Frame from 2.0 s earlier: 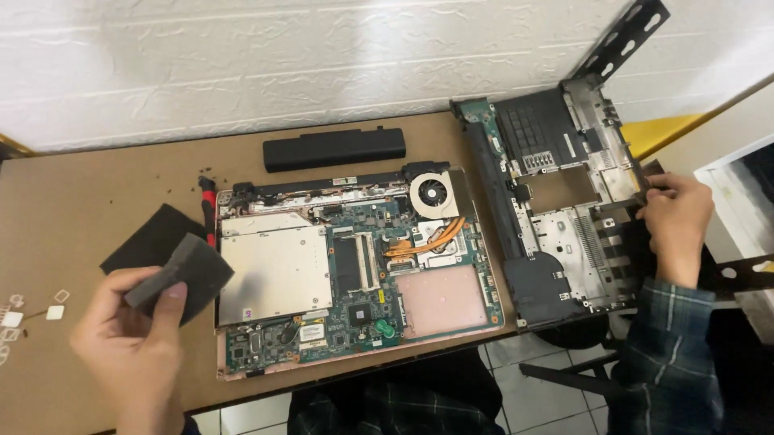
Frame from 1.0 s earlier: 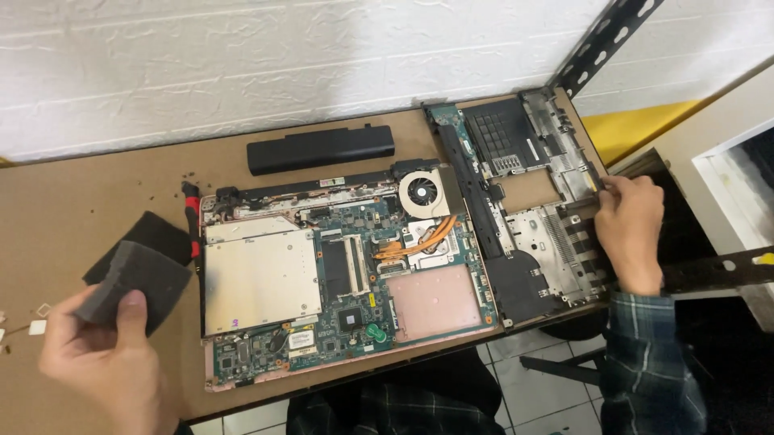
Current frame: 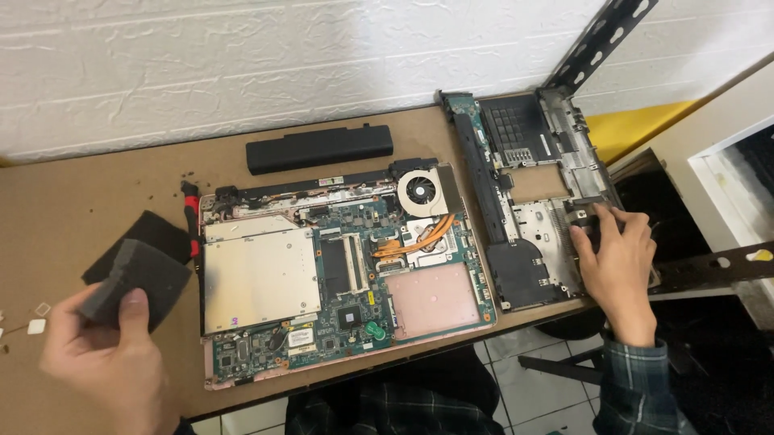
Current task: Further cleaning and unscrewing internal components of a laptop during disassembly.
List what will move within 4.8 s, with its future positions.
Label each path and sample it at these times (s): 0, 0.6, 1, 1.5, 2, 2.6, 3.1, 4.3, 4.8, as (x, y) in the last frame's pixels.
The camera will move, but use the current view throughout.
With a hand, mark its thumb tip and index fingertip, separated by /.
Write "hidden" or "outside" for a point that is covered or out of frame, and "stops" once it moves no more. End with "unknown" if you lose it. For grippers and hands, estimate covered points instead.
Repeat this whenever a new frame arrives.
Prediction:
gray foam pad: (138, 285) (114, 291) (109, 292) (108, 293) (102, 295) (149, 279) (164, 275) (159, 272) (155, 276)
left hand: (136, 292)/(110, 291) (119, 296)/(66, 295) (112, 300)/(55, 300) (109, 298)/(85, 305) (98, 306)/(127, 290) (195, 283)/(179, 271) (223, 287)/(200, 278) (223, 289)/(205, 272) (224, 288)/(200, 270)
right hand: (577, 230)/(600, 206) (581, 226)/(599, 201) (514, 307)/(514, 286) (500, 310)/(504, 298) (457, 334)/(454, 321) (459, 323)/(456, 328) (446, 324)/(445, 326) stops

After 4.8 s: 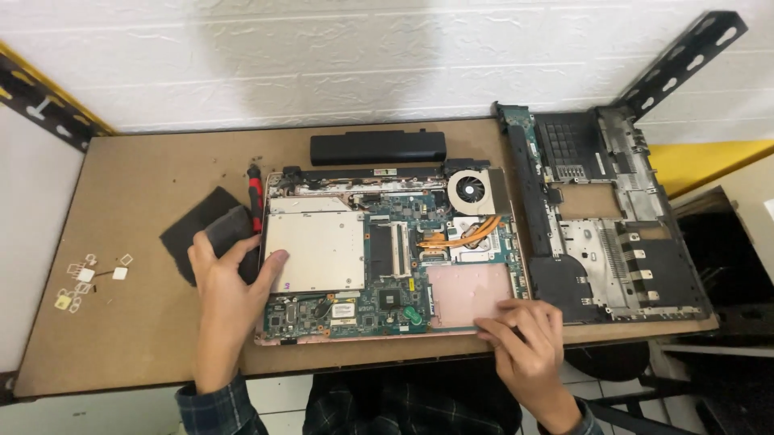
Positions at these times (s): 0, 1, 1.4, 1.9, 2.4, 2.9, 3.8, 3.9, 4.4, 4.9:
gray foam pad: (227, 236) (337, 239) (325, 247) (300, 274) (291, 211) (321, 202) (358, 186) (365, 195) (375, 194) (480, 198)
left hand: (282, 256)/(263, 237) (348, 269)/(353, 244) (311, 272)/(339, 250) (282, 298)/(315, 276) (287, 229)/(309, 215) (312, 212)/(326, 211) (336, 191)/(364, 176) (339, 205)/(372, 194) (350, 199)/(387, 191) (464, 208)/(461, 221)

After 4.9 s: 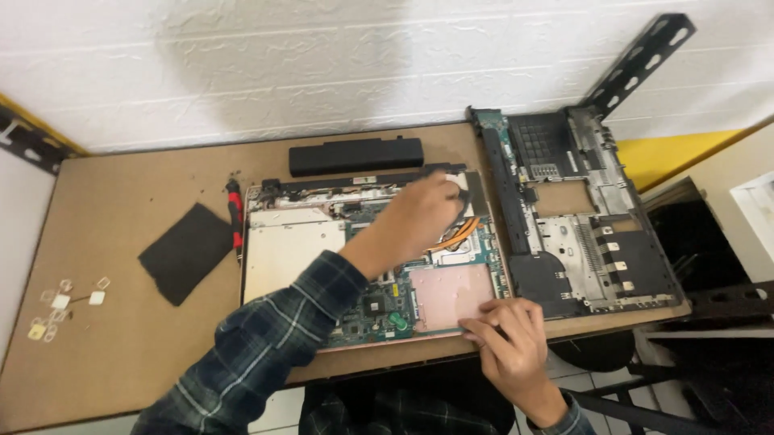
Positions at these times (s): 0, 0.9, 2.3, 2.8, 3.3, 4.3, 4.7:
gray foam pad: (457, 199) (481, 190) (145, 244) (155, 245) (172, 239) (211, 240) (328, 282)
left hand: (442, 210)/(441, 223) (477, 209)/(470, 228) (137, 243)/(135, 231) (141, 251)/(144, 238) (150, 261)/(161, 242) (192, 258)/(200, 236) (306, 303)/(328, 276)

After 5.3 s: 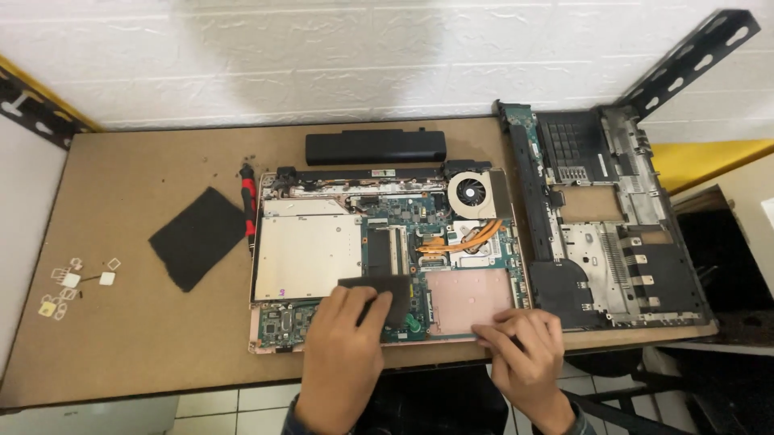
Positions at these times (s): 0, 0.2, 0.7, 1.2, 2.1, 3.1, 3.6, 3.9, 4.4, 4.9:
gray foam pad: (375, 300) (375, 303) (394, 308) (425, 328) (515, 363) (491, 358) stops
red and black screwdriver: (250, 203) (250, 203) (250, 203) (250, 203) (250, 203) (242, 218) (167, 172) (172, 169) (161, 163) (396, 179)
left hand: (360, 322)/(385, 294) (357, 323)/(386, 296) (395, 316)/(405, 299) (418, 342)/(437, 331) (225, 188)/(222, 196) (238, 209)/(232, 225) (161, 163)/(160, 171) (155, 159)/(161, 178) (163, 163)/(179, 158) (421, 216)/(415, 177)
right hand: (483, 328)/(476, 328) (483, 328)/(476, 328) (486, 329)/(477, 329) (491, 328)/(476, 331) (509, 368)/(517, 335) (487, 360)/(487, 343) (484, 361)/(479, 344) stops

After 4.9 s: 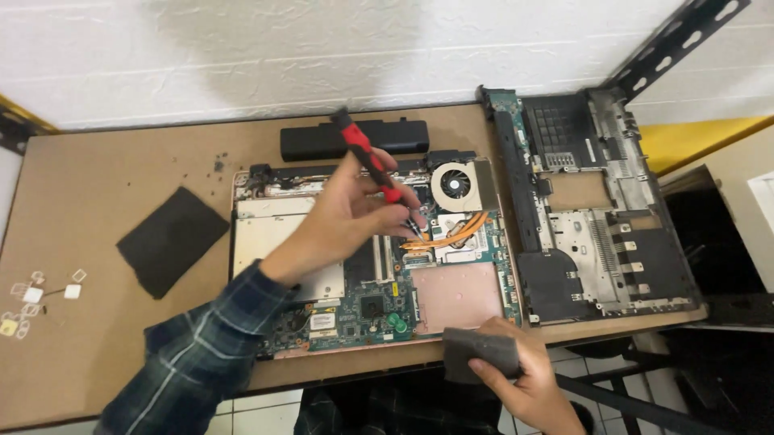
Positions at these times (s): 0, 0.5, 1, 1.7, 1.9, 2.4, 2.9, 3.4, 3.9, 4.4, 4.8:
gray foam pad: (480, 355) (544, 360) (474, 317) (463, 309) (462, 308) (463, 309) (462, 317) stops
red and black screwdriver: (379, 174) (360, 174) (348, 183) (381, 216) (383, 217) (416, 246) (408, 239) (412, 244) (420, 245) (417, 247) (427, 232)
left hand: (404, 214)/(397, 172) (395, 205)/(376, 176) (383, 207)/(372, 188) (401, 244)/(397, 222) (400, 245)/(399, 223) (406, 260)/(414, 243) (417, 261)/(406, 250) (415, 262)/(425, 237) (408, 264)/(414, 249) (432, 268)/(438, 221) (423, 255)/(421, 255)
right hand: (473, 355)/(470, 346) (542, 349)/(539, 328) (490, 326)/(470, 289) (452, 343)/(456, 295) (452, 342)/(456, 296) (452, 341)/(455, 295) (484, 347)/(475, 279) (410, 240)/(400, 231) (406, 245)/(408, 243) (398, 253)/(396, 233) (431, 227)/(411, 226)

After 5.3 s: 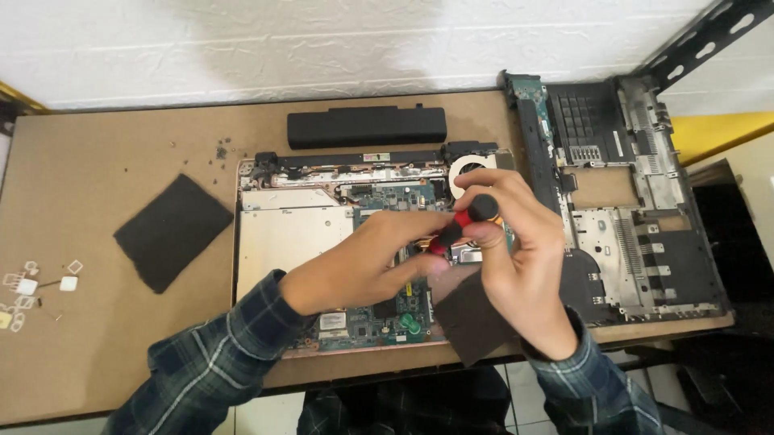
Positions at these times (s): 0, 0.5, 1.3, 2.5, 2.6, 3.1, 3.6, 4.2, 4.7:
red and black screwdriver: (455, 228) (451, 237) (436, 238) (438, 242) (437, 241) (437, 239) (441, 243) (384, 186) (391, 189)
left hand: (451, 262)/(453, 250) (446, 254)/(425, 248) (438, 250)/(412, 252) (442, 265)/(430, 248) (444, 260)/(433, 243) (452, 266)/(442, 237) (444, 270)/(439, 247) (421, 208)/(420, 196) (422, 216)/(421, 208)
right hand: (472, 211)/(456, 216) (453, 227)/(447, 219) (459, 237)/(422, 233) (437, 247)/(427, 236) (442, 244)/(423, 235) (448, 239)/(417, 236) (436, 249)/(419, 226) (501, 276)/(495, 257) (472, 322)/(490, 273)

